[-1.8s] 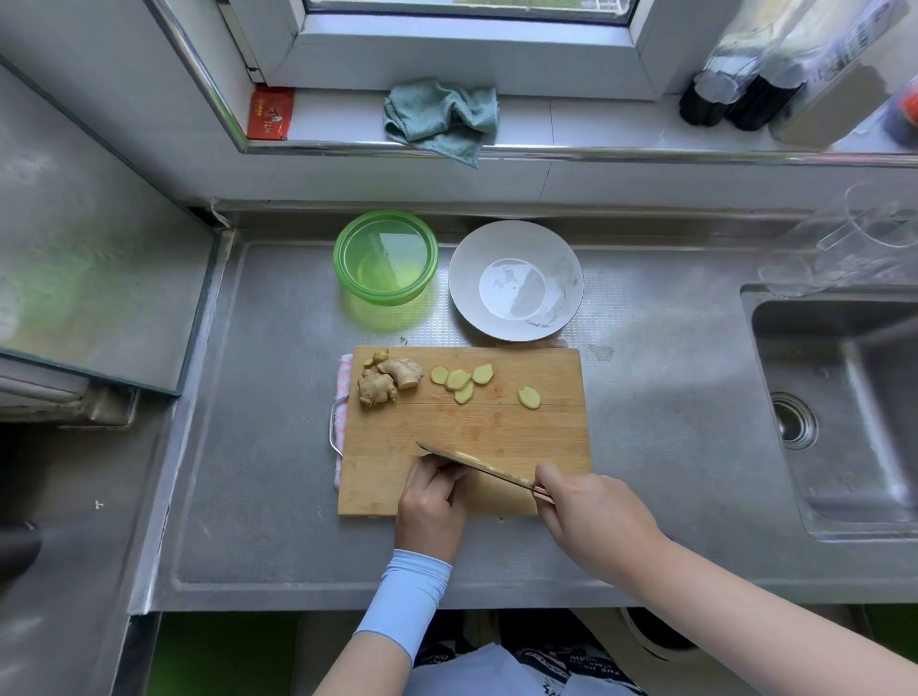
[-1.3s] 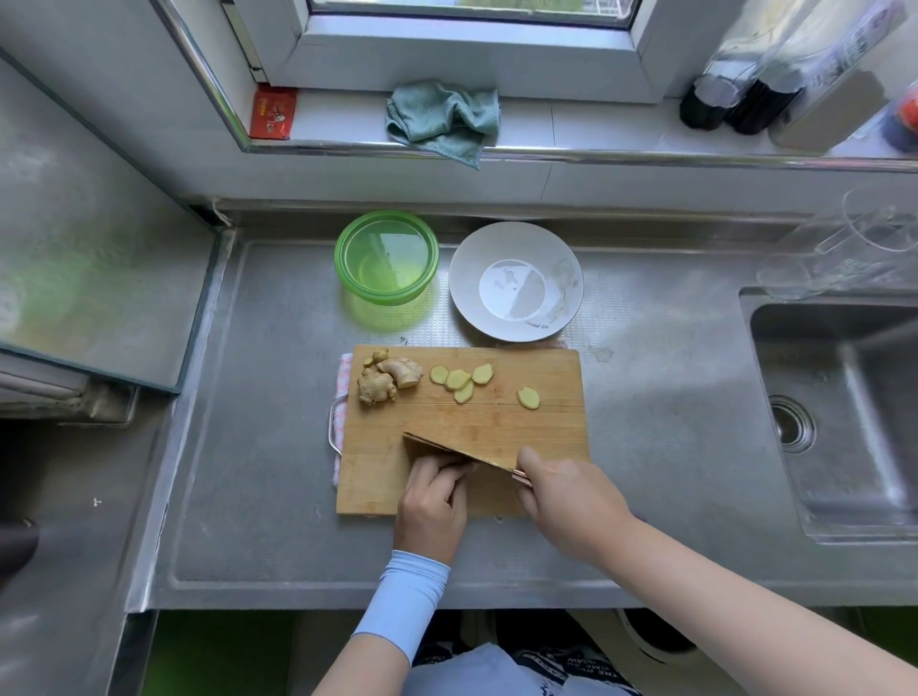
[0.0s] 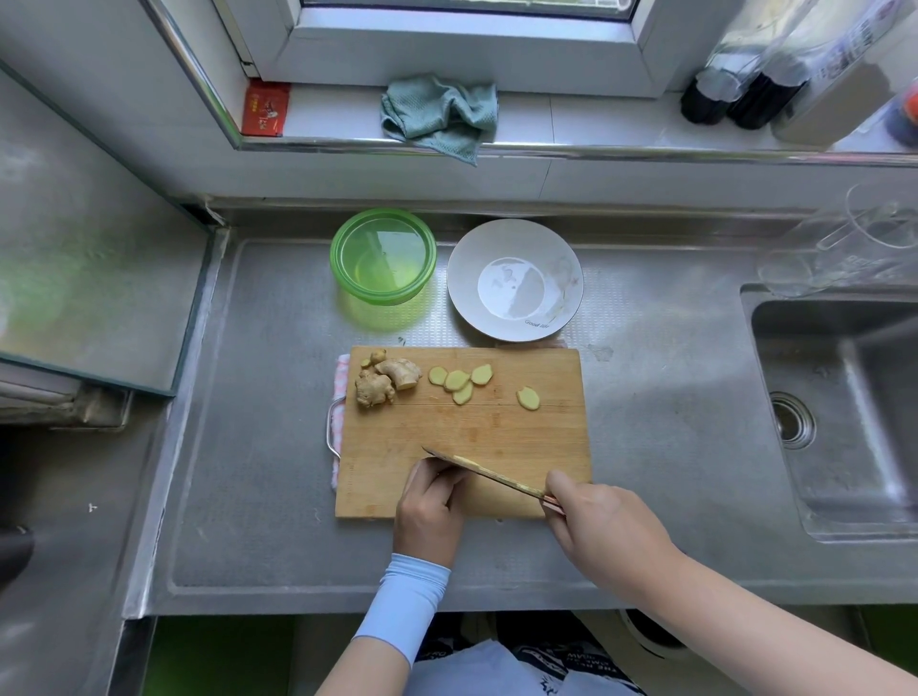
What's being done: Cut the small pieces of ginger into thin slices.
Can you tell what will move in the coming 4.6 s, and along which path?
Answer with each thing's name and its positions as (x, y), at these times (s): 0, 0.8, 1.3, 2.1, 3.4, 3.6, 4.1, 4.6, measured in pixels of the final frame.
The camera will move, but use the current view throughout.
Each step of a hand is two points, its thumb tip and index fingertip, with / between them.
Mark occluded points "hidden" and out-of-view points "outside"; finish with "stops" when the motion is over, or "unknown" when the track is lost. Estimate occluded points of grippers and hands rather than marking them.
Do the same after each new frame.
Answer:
kitchen cleaver: (505, 481) (488, 473) (489, 453) (514, 452) (495, 438) (479, 464) (491, 485) (499, 484)
left hand: (454, 479)/(462, 469) (455, 475)/(461, 470) (461, 479)/(467, 471) (497, 424)/(495, 409) (454, 482)/(462, 475) stops
right hand: (547, 505)/(564, 504) (527, 493)/(543, 490) (519, 473)/(538, 472) (523, 479)/(546, 462) (528, 460)/(508, 443) (519, 483)/(497, 459) (533, 505)/(515, 487) (544, 505)/(526, 488)

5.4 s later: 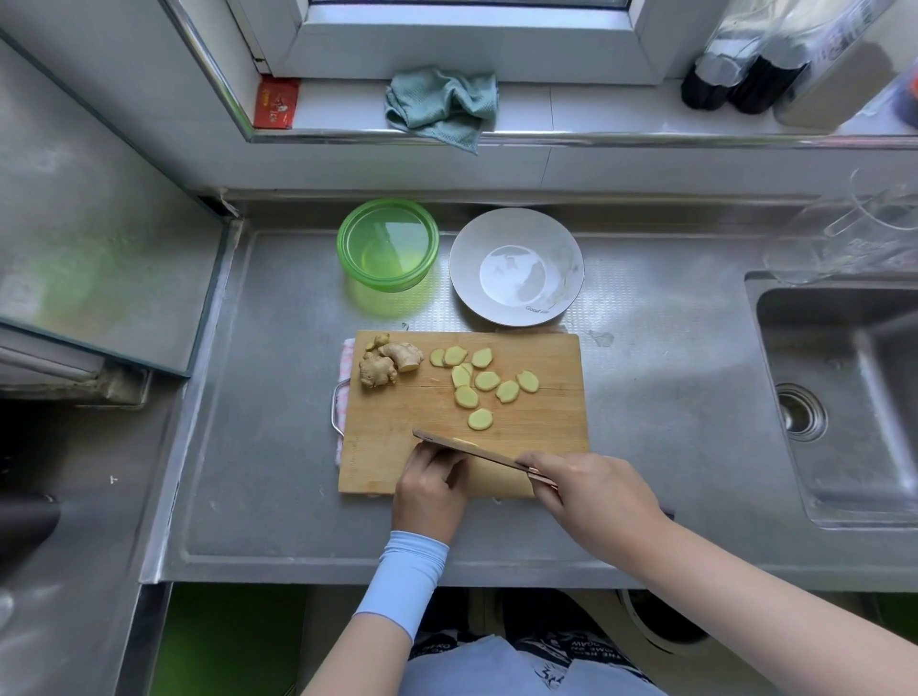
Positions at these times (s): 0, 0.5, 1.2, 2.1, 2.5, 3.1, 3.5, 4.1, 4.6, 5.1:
kitchen cleaver: (495, 458) (494, 455) (492, 453) (474, 447) (481, 450) (502, 460) (504, 458) (497, 454) (479, 446) (503, 459)
right hand: (529, 474)/(516, 455) (529, 469)/(516, 451) (534, 465)/(517, 450) (515, 461)/(503, 443) (524, 466)/(506, 451) (547, 478)/(528, 462) (548, 474)/(529, 459) (538, 468)/(520, 452) (520, 459)/(506, 445) (546, 474)/(528, 460)

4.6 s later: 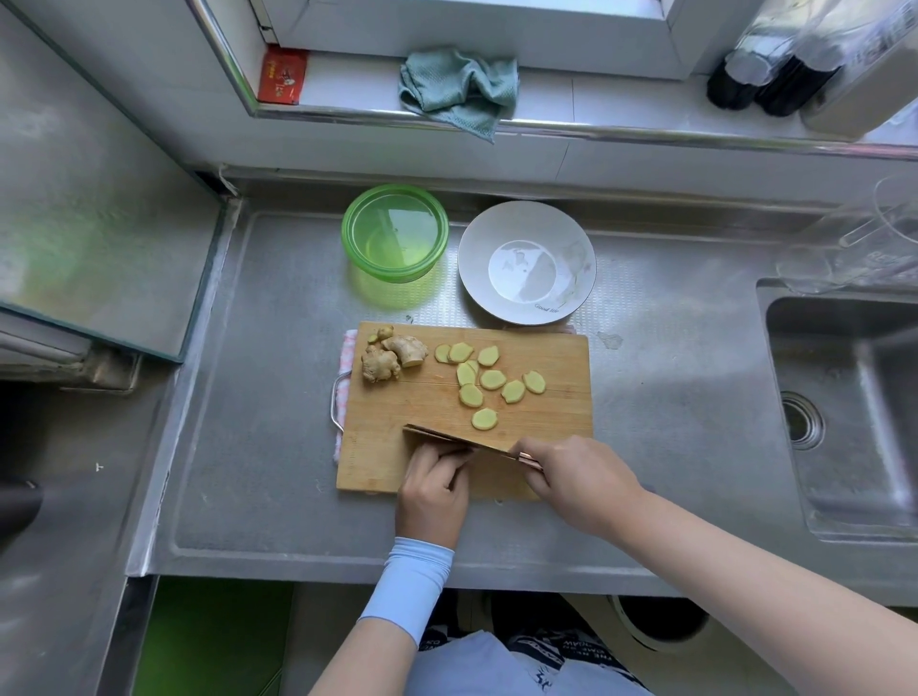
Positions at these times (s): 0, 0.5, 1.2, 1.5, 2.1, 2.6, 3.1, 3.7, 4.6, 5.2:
kitchen cleaver: (483, 448) (508, 463) (508, 462) (506, 461) (489, 455) (483, 445) (500, 461) stops
right hand: (525, 464)/(511, 448) (552, 481)/(533, 465) (555, 477)/(534, 460) (550, 474)/(532, 457) (531, 468)/(515, 456) (528, 463)/(515, 453) (544, 479)/(526, 464) (548, 474)/(532, 460) (547, 469)/(531, 458) (548, 466)/(534, 459)

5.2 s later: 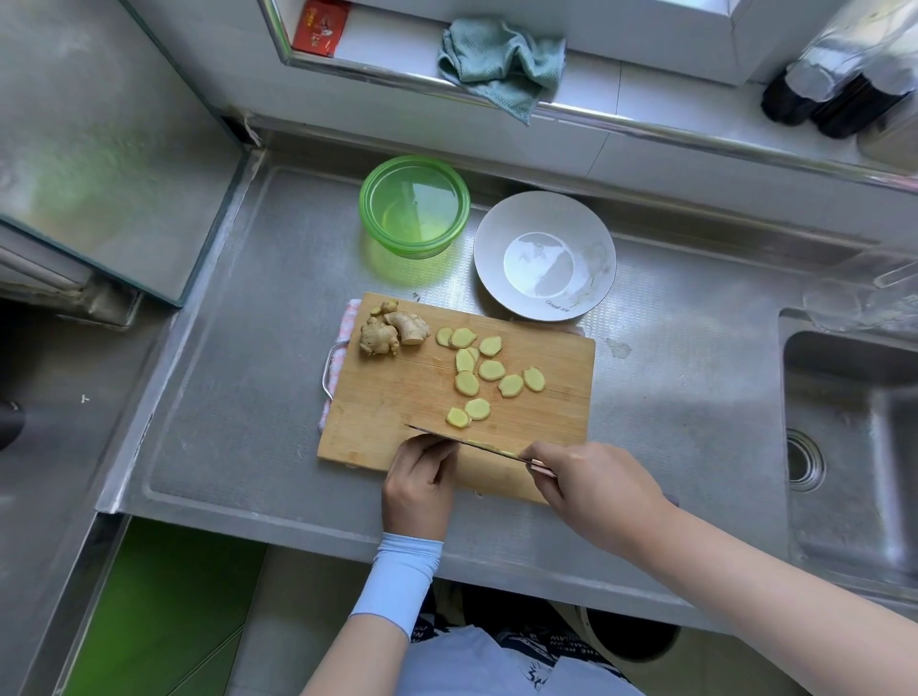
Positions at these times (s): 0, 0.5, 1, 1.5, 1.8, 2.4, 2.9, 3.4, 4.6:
kitchen cleaver: (491, 449) (484, 447) (478, 445) (470, 442) (476, 429) (488, 389) (479, 395) (488, 420) (517, 350)
small ginger piece: hidden hidden hidden hidden hidden (438, 424) (384, 386) stops
left hand: (445, 443)/(448, 439) (445, 443)/(451, 440) (444, 449)/(448, 441) (440, 452)/(450, 437) (445, 447)/(448, 440) (442, 440)/(439, 427) (373, 394)/(389, 368) (466, 411)/(472, 378) (437, 415)/(467, 358)
right hand: (535, 465)/(521, 456) (527, 458)/(520, 453) (519, 459)/(516, 453) (512, 456)/(509, 449) (521, 447)/(533, 458) (517, 412)/(548, 441) (513, 418)/(508, 396) (503, 456)/(506, 425) (536, 389)/(549, 411)

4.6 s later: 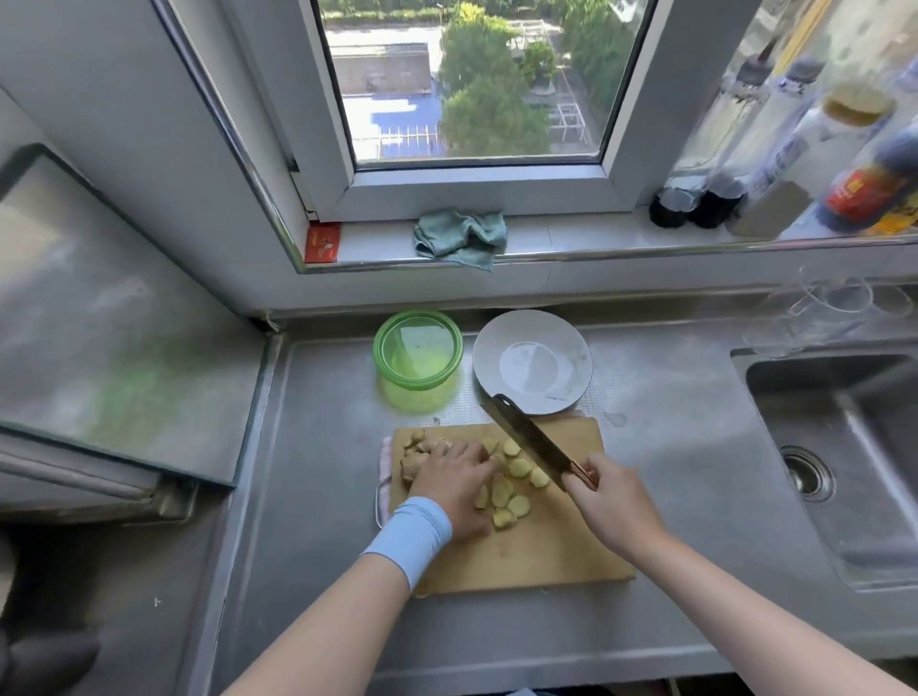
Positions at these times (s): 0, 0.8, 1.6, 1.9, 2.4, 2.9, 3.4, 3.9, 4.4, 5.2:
kitchen cleaver: (539, 446) (516, 495) (522, 493) (498, 506) (546, 473) (560, 449) (585, 438) (611, 425) (582, 435) (514, 457)
bunch of thin ginger slices: (511, 481) (542, 478) (542, 478) (526, 475) (528, 472) (529, 469) (549, 477) (564, 470) stops
left hand: (488, 522)/(497, 463) (437, 481)/(441, 455) (447, 495)/(446, 499) (430, 505)/(430, 487) (458, 493)/(466, 480) (507, 464)/(502, 422) (527, 481)/(525, 432) (560, 493)/(546, 439) (527, 462)/(508, 446) (450, 448)/(447, 441)
right hand: (566, 475)/(582, 491) (543, 519)/(555, 547) (547, 516)/(556, 545) (519, 529)/(519, 556) (566, 495)/(567, 524) (583, 474)/(591, 503) (610, 462)/(625, 491) (638, 452)/(647, 475) (612, 460)/(634, 484) (538, 479)/(553, 503)

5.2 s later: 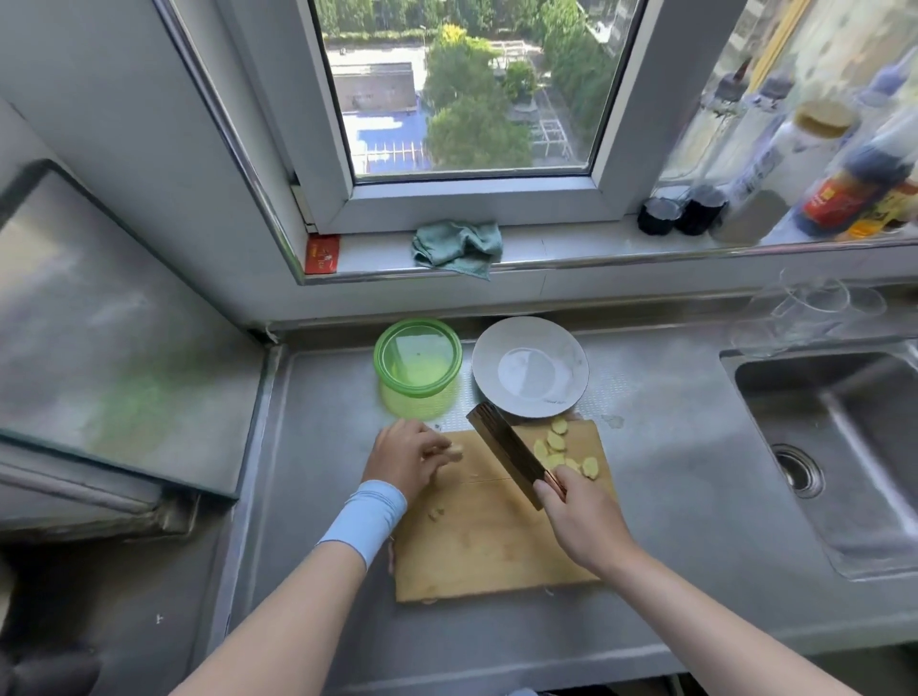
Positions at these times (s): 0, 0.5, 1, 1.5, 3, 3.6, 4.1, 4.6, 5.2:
kitchen cleaver: (516, 459) (520, 481) (519, 495) (536, 489) (531, 537) (505, 523) (540, 469) (527, 519) (559, 487)
pale elongated ginger piece: (446, 453) (485, 532) (496, 537) (505, 548) (500, 533) hidden hidden (493, 542) (493, 542)
left hand: (453, 452)/(449, 446) (450, 528)/(457, 502) (501, 565)/(488, 551) (493, 551)/(489, 538) (482, 548)/(495, 544) (491, 546)/(497, 544) (507, 504)/(508, 482) (501, 472)/(505, 465) (452, 474)/(462, 454)
right hand: (541, 480)/(557, 503) (550, 506)/(566, 527) (550, 517)/(552, 521) (566, 514)/(568, 524) (568, 556)/(565, 558) (544, 543)/(550, 549) (568, 489)/(579, 515) (568, 549)/(551, 518) (601, 517)/(575, 489)

